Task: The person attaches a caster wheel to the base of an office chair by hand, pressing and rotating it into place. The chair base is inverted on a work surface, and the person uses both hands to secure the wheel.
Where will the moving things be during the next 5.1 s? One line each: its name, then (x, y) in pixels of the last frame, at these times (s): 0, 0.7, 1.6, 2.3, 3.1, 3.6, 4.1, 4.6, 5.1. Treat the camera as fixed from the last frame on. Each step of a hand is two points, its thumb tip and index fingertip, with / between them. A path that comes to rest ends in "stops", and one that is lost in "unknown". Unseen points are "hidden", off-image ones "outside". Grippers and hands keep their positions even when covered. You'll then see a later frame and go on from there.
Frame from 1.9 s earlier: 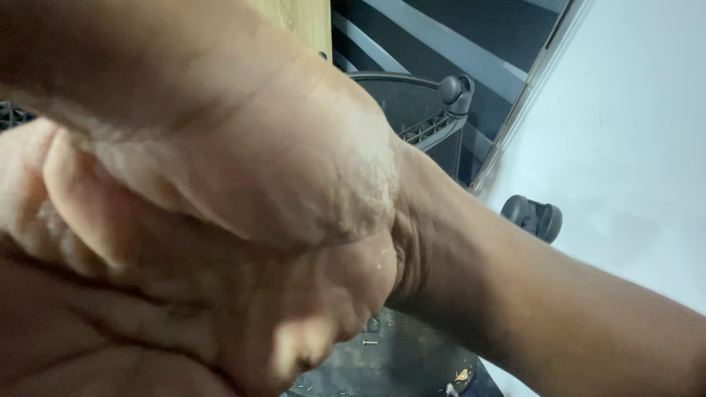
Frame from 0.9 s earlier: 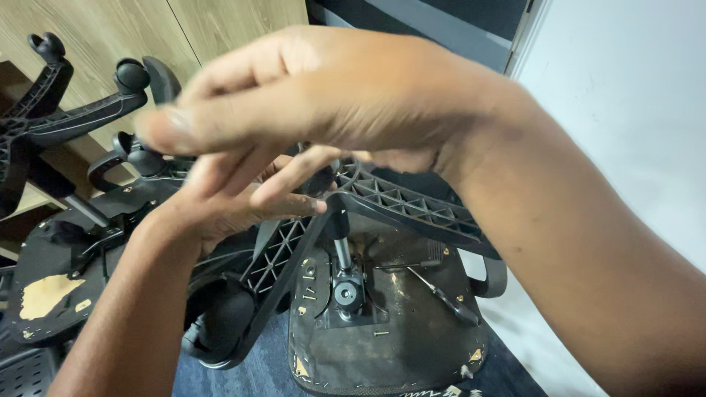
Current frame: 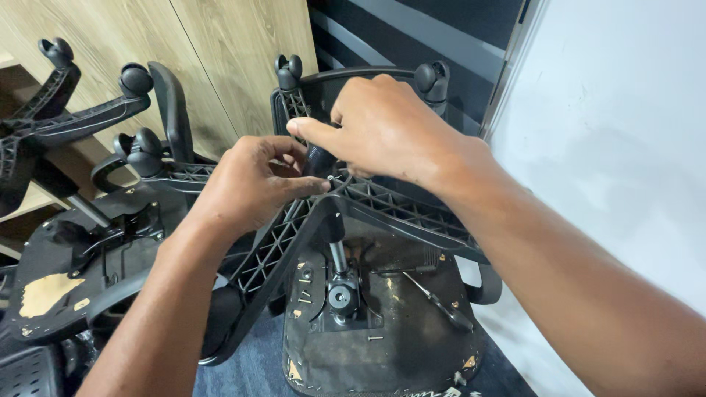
black-handled screwdriver: (318, 161) (337, 174) (347, 196) (353, 201) (349, 173) (360, 111) (370, 108) (371, 116) (371, 145)
left hand: (320, 191)/(301, 173) (336, 202)/(320, 164) (334, 217)/(331, 194) (332, 220)/(333, 208) (332, 198)/(331, 182) (360, 145)/(341, 120) (365, 143)/(346, 122) (357, 145)/(342, 120) (355, 172)/(346, 142)
right hand: (298, 130)/(355, 159) (349, 158)/(363, 154) (374, 187)/(384, 189) (380, 214)/(384, 188) (353, 183)/(358, 167) (381, 96)/(399, 97) (382, 110)/(386, 94) (378, 128)/(383, 94) (368, 165)/(375, 117)

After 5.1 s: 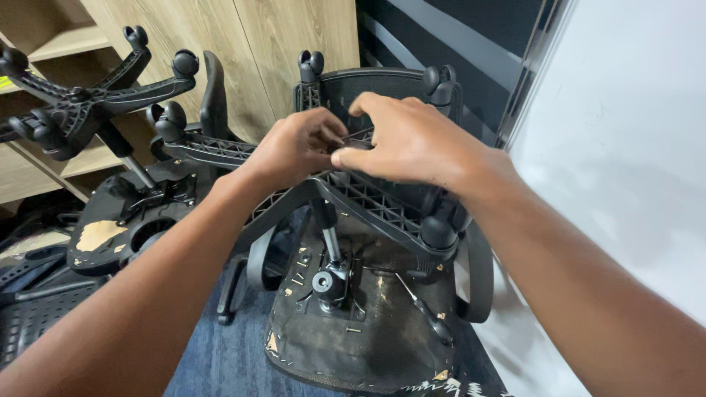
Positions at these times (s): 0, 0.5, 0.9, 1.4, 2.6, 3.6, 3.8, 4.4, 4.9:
black-handled screwdriver: (353, 141) (338, 132) (342, 112) (340, 110) (349, 114) (348, 127) (352, 113) (355, 119) (350, 124)
left hand: (342, 166)/(337, 137) (337, 154)/(328, 129) (339, 146)/(324, 118) (341, 146)/(325, 116) (345, 140)/(338, 115) (350, 140)/(339, 118) (349, 134)/(342, 113) (349, 142)/(342, 115) (349, 145)/(334, 123)
right hand: (335, 157)/(355, 114) (329, 128)/(371, 158) (338, 119)/(364, 114) (330, 120)/(354, 107) (332, 125)/(356, 98) (346, 113)/(383, 140) (351, 130)/(363, 112) (341, 137)/(355, 109) (340, 141)/(358, 111)

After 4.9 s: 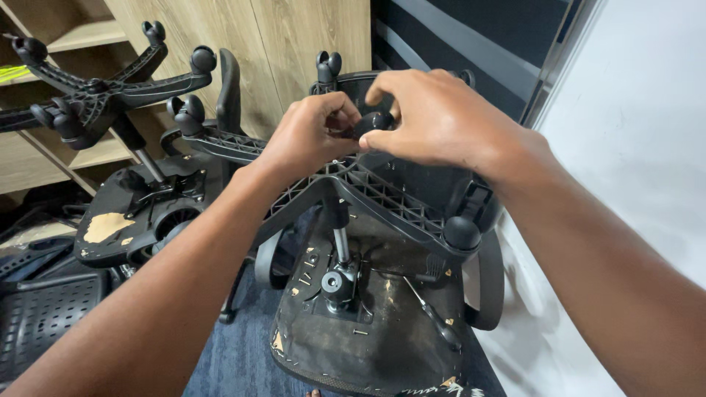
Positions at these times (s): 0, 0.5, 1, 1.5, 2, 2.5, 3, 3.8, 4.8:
black-handled screwdriver: (367, 126) (374, 120) (365, 115) (356, 119) (359, 122) (368, 107) (371, 113) (385, 122) (374, 121)
left hand: (365, 146)/(350, 124) (358, 145)/(349, 123) (359, 143)/(354, 117) (355, 143)/(344, 113) (352, 145)/(352, 125) (361, 137)/(348, 121) (369, 138)/(352, 116) (378, 144)/(367, 123) (372, 143)/(355, 119)
right hand: (359, 141)/(376, 112) (362, 126)/(395, 133) (353, 121)/(390, 142) (354, 109)/(391, 122) (348, 141)/(364, 103) (358, 123)/(390, 126) (362, 100)/(400, 132) (387, 103)/(412, 139) (388, 126)/(394, 114)

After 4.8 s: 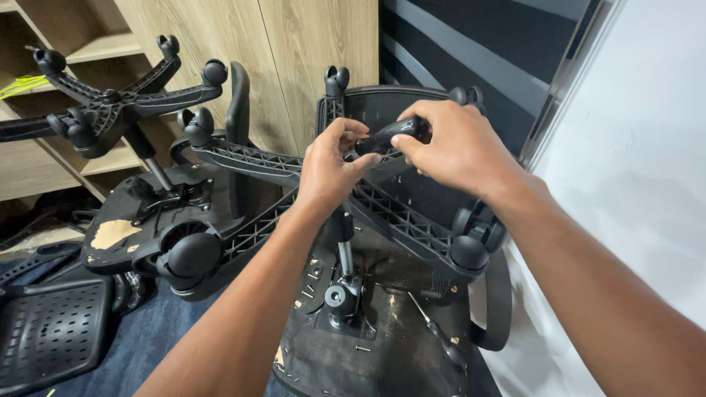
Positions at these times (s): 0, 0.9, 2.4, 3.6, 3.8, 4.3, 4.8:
right hand: (396, 142)/(402, 131) (390, 133)/(403, 143) (385, 136)/(396, 136) (390, 129)/(404, 151) (389, 133)/(403, 153) (383, 134)/(406, 165) (382, 136)/(384, 133)

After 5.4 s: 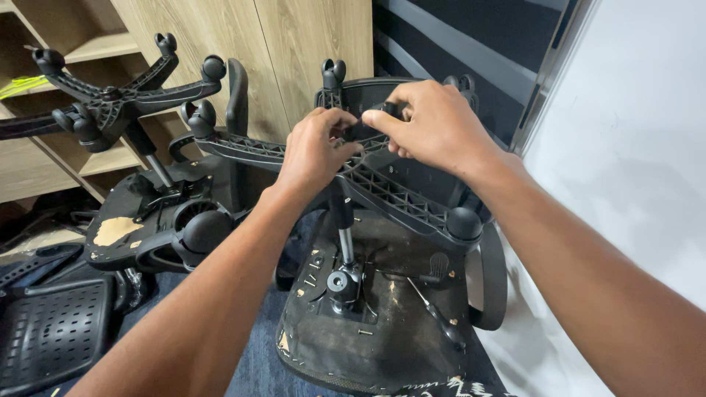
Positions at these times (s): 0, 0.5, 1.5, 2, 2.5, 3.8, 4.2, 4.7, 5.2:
right hand: (371, 120)/(387, 126) (370, 122)/(382, 127) (373, 117)/(384, 113) (371, 120)/(392, 113) (370, 118)/(390, 134) (373, 124)/(367, 100) (359, 124)/(373, 102) (360, 136)/(372, 114) (358, 133)/(380, 129)

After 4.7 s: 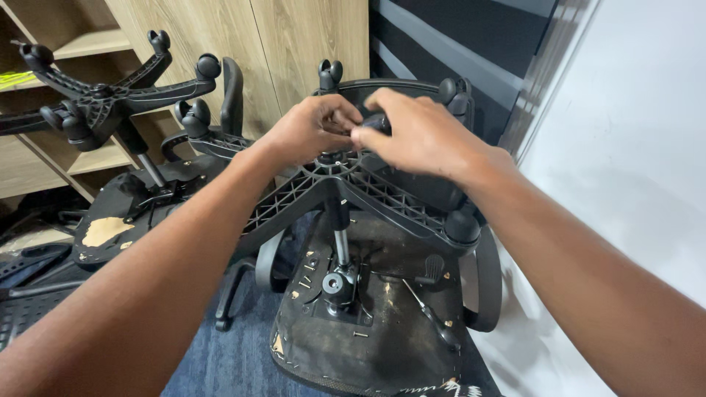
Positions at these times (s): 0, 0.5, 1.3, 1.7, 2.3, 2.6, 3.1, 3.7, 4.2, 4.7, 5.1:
black-handled screwdriver: (371, 126) (367, 120) (368, 120) (372, 129) (366, 120) (366, 127) (366, 123) (363, 112) (370, 123) (373, 123) (368, 136)
left hand: (354, 147)/(350, 125) (355, 144)/(351, 125) (355, 150)/(349, 128) (355, 150)/(357, 130) (361, 142)/(353, 122) (359, 149)/(352, 131) (362, 144)/(351, 129) (363, 134)/(347, 113) (361, 141)/(351, 119) (364, 142)/(351, 115) (364, 155)/(354, 130)
right hand: (358, 135)/(370, 114) (355, 133)/(377, 129) (360, 128)/(371, 125) (356, 134)/(369, 131) (355, 130)/(364, 107) (363, 122)/(387, 140) (362, 118)/(387, 131) (361, 122)/(366, 94) (364, 133)/(372, 112) (364, 134)/(372, 116) (368, 118)/(383, 140)

